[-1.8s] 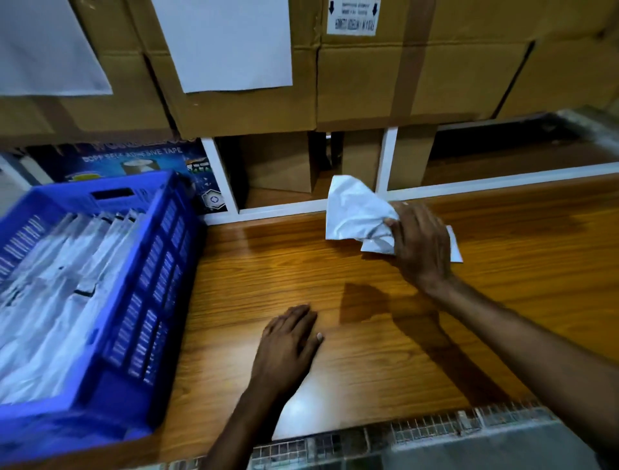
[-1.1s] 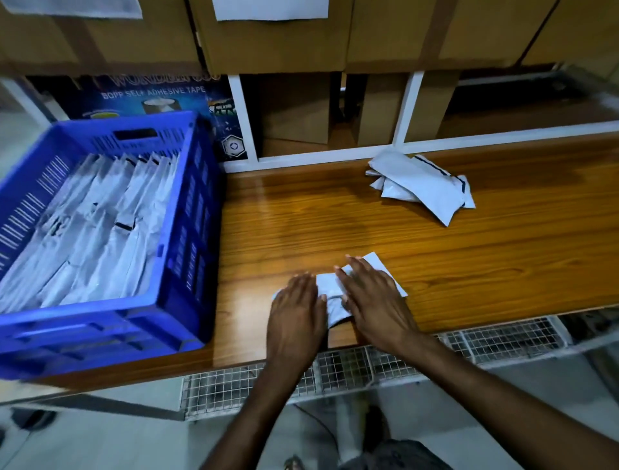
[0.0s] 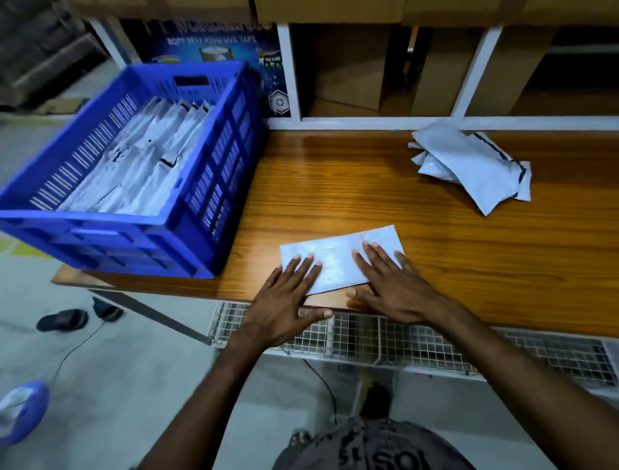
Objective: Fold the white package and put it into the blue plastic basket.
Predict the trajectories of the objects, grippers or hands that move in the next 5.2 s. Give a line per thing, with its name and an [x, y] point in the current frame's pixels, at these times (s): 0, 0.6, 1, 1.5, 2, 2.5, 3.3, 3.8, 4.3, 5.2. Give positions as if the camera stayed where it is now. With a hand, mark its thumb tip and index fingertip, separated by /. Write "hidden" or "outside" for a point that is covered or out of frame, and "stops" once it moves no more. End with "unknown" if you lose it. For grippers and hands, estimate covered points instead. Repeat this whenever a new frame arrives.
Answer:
white package with black strip: [340, 259] [346, 270] [355, 276] [361, 277] [357, 281] [342, 278] [66, 109] [181, 166] [189, 170] [161, 188]
left hand: [326, 307]/[316, 259] [283, 237]/[282, 235] [340, 262]/[336, 237] [326, 274]/[319, 247] [282, 288]/[282, 264] [224, 260]/[226, 241] [64, 167]/[80, 147] [92, 157]/[109, 144] [91, 160]/[115, 152] [96, 162]/[113, 153]
right hand: [351, 290]/[357, 246] [389, 249]/[391, 238] [356, 266]/[358, 243] [387, 276]/[398, 245] [339, 321]/[350, 266] [376, 310]/[346, 261] [95, 142]/[90, 105] [167, 179]/[202, 164] [190, 204]/[179, 156] [179, 179]/[142, 130]

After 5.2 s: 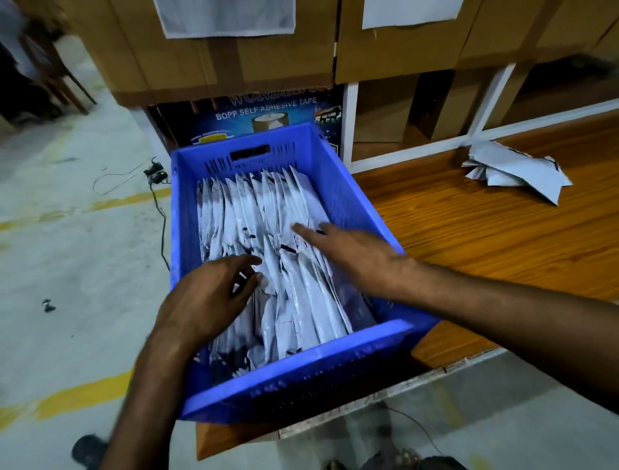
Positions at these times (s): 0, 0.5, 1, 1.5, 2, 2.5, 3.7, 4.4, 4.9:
white package with black strip: [339, 276] [361, 272] hidden hidden hidden hidden hidden hidden hidden
white package with black strip: [522, 169] [522, 169] [522, 169] [512, 161] [527, 198] [511, 294] [522, 284] [542, 282] [497, 279]
left hand: [261, 273]/[262, 256] [310, 270]/[308, 263] [544, 215]/[537, 213] [509, 232]/[480, 215] [486, 261]/[464, 243] [464, 287]/[450, 273] [530, 325]/[489, 285] [496, 276]/[483, 255] [492, 288]/[460, 267]
right hand: [349, 259]/[294, 219] [391, 230]/[384, 220] [510, 209]/[501, 201] [518, 170]/[519, 153] [548, 194]/[535, 181] [536, 273]/[515, 251] [559, 299]/[527, 265] [576, 254]/[562, 233] [515, 285]/[502, 251]

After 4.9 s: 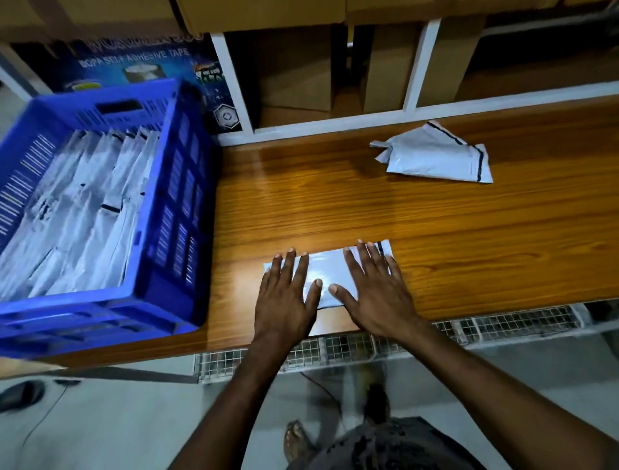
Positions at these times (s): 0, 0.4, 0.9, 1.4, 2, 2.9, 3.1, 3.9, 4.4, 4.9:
white package with black strip: [331, 274] [329, 283] [322, 319] [298, 349] outside [85, 225] [105, 227] [89, 229] [119, 237] [125, 248]
left hand: [316, 282]/[302, 255] [286, 291]/[272, 262] [257, 319]/[255, 295] [160, 335]/[174, 314] outside [27, 231]/[35, 228] [26, 233]/[35, 227] [23, 228]/[34, 223] stops
right hand: [335, 284]/[350, 246] [356, 284]/[370, 248] [330, 338]/[327, 290] [359, 327]/[328, 291] [78, 248]/[20, 191] [142, 247]/[158, 207] [147, 264]/[150, 207] [148, 256]/[104, 193] [125, 273]/[164, 221] [160, 286]/[155, 219]

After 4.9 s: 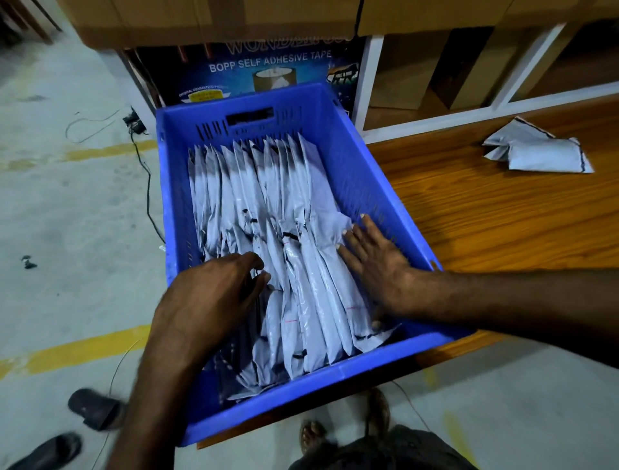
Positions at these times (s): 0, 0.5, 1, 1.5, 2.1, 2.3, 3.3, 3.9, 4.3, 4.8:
white package with black strip: [350, 276] [340, 272] [336, 267] [414, 277] hidden hidden hidden hidden hidden hidden
white package with black strip: [548, 156] [548, 156] [548, 156] [548, 156] [548, 156] [545, 154] [512, 279] [497, 269] [495, 264] [497, 271]
left hand: [272, 270]/[262, 262] [271, 270]/[263, 261] [272, 272]/[264, 264] [424, 290]/[402, 284] [552, 209]/[535, 215] [527, 216]/[507, 202] [502, 277]/[477, 265] [504, 284]/[486, 258] [502, 278]/[480, 254] [514, 283]/[487, 257]
right hand: [367, 310]/[339, 240] [363, 314]/[335, 230] [358, 292]/[325, 234] [416, 245]/[401, 221] [544, 179]/[538, 165] [539, 168]/[551, 129] [564, 279]/[540, 248] [521, 270]/[505, 242] [515, 261]/[501, 234] [522, 269]/[505, 242]

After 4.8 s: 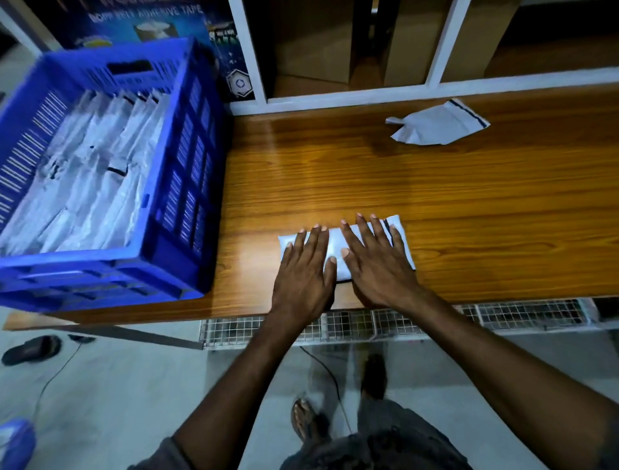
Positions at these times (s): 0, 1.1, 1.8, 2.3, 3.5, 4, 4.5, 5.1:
white package with black strip: [340, 251] [351, 290] [346, 249] [345, 250] [343, 254] [346, 253] [349, 268] [272, 306]
left hand: [331, 260]/[323, 232] [299, 319]/[314, 293] [329, 253]/[325, 226] [331, 263]/[310, 230] [321, 254]/[316, 225] [321, 268]/[304, 231] [270, 292]/[275, 279] [133, 331]/[141, 314]
right hand: [348, 249]/[347, 220] [409, 322]/[382, 292] [348, 252]/[353, 224] [355, 261]/[369, 222] [342, 262]/[353, 230] [347, 271]/[372, 228] [325, 312]/[336, 250] [303, 366]/[271, 298]

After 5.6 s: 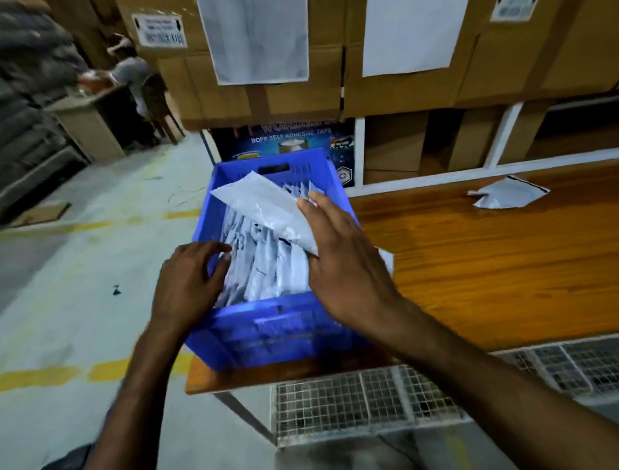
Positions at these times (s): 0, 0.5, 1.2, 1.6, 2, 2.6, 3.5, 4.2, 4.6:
white package with black strip: [290, 218] [314, 248] [316, 255] [317, 254] [315, 257] [312, 260] [326, 255] hidden hidden
crumpled white package with black strip: [510, 193] [510, 193] [510, 193] [510, 193] [510, 193] [510, 193] [510, 193] [507, 191] [493, 198]
left hand: [229, 256]/[231, 252] [251, 247]/[247, 250] [251, 250]/[246, 250] [253, 249]/[247, 250] [253, 250]/[247, 250] [252, 247]/[246, 250] [324, 250]/[322, 255] [491, 260]/[473, 245] [486, 262]/[467, 249]
right hand: [315, 251]/[305, 196] [318, 245]/[337, 247] [330, 283]/[321, 235] [328, 284]/[317, 232] [332, 277]/[305, 228] [330, 293]/[289, 228] [358, 229]/[358, 218] [499, 181]/[513, 177] [489, 200]/[493, 195]

